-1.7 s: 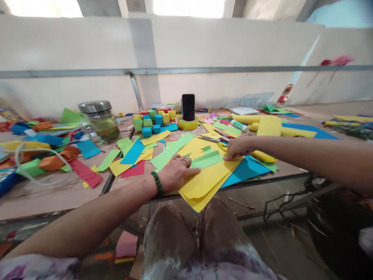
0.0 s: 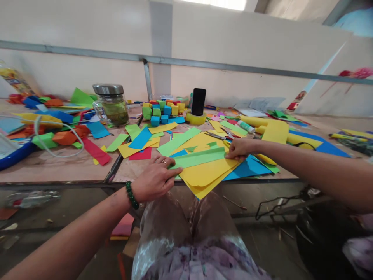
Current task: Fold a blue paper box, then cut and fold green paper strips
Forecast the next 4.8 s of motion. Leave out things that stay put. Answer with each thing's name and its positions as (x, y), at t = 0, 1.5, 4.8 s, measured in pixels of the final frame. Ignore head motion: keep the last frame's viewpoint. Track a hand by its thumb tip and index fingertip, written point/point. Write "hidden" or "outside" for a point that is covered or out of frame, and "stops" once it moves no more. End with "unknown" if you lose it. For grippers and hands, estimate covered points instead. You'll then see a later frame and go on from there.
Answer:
long green paper strip: (198, 159) (180, 162) hidden
left hand: (173, 176)/(183, 171) (165, 180)/(170, 173) unknown
right hand: (224, 159)/(237, 157) (169, 174)/(183, 169) unknown

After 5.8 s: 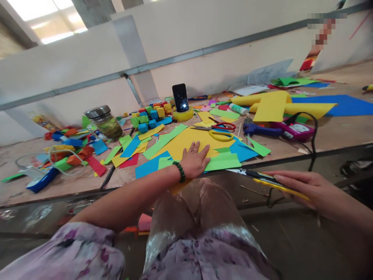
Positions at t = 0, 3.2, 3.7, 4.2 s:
yellow utility knife: (271, 183) (280, 183) (263, 184) (247, 184)
left hand: (209, 159)/(208, 146) (195, 160)/(192, 163) (189, 152)/(187, 155) (204, 161)/(201, 162)
right hand: (274, 178)/(261, 176) (283, 178)/(275, 175) unknown

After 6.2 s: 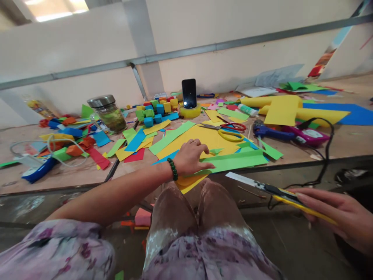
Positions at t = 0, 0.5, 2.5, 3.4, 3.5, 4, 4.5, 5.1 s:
long green paper strip: (232, 162) (230, 156) hidden (223, 163) (222, 164) (207, 149) (126, 146) (114, 198)
notched green paper sheet: hidden hidden hidden hidden hidden hidden (191, 150) (222, 133)
yellow utility knife: (283, 197) (296, 185) (242, 182) (258, 143) (260, 139) (258, 133) (253, 136) (253, 136)
left hand: (214, 166)/(207, 155) (208, 158)/(204, 161) unknown
right hand: (296, 197)/(288, 193) (310, 193)/(308, 188) (240, 177)/(238, 180) unknown

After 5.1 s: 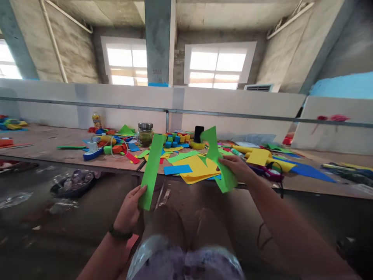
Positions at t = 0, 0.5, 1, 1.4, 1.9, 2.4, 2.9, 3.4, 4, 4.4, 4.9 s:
long green paper strip: (152, 171) (163, 176) (174, 180) (197, 195) (206, 205) (197, 195) (200, 160) (199, 154) (195, 166) (191, 166) (188, 166)
notched green paper sheet: (218, 159) (228, 162) (231, 155) stops
left hand: (151, 186)/(149, 186) (161, 192)/(161, 191) (166, 196)/(169, 196) (181, 210)/(180, 219) (179, 211)/(175, 214) (167, 186)/(167, 193) (162, 154)/(169, 160) (173, 153)/(173, 156) (172, 166)/(174, 162) (176, 166)/(179, 168) (181, 165)/(182, 168)
right hand: (218, 160)/(216, 164) (236, 175)/(233, 169) (236, 149)/(237, 147) (223, 183)/(225, 184) (223, 193)/(225, 190) (224, 187)/(225, 181) unknown

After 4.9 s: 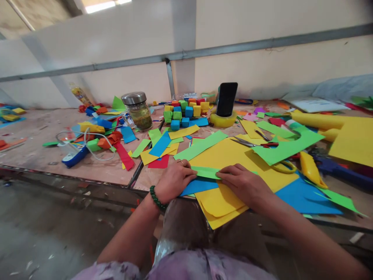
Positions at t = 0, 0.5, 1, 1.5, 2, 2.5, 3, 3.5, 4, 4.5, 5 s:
left hand: (196, 175)/(197, 175) (188, 170)/(186, 175) (188, 169)/(181, 174) (189, 170)/(183, 173) (187, 171)/(182, 176) (186, 171)/(179, 175) (187, 171)/(179, 175) (182, 171)/(178, 173) (180, 171)/(178, 173) stops
right hand: (223, 178)/(216, 178) (233, 175)/(233, 181) (232, 173)/(239, 180) (233, 176)/(235, 180) (233, 174)/(238, 181) (232, 173)/(240, 181) (233, 174)/(240, 181) (232, 174)/(244, 182) (233, 175)/(247, 183) stops

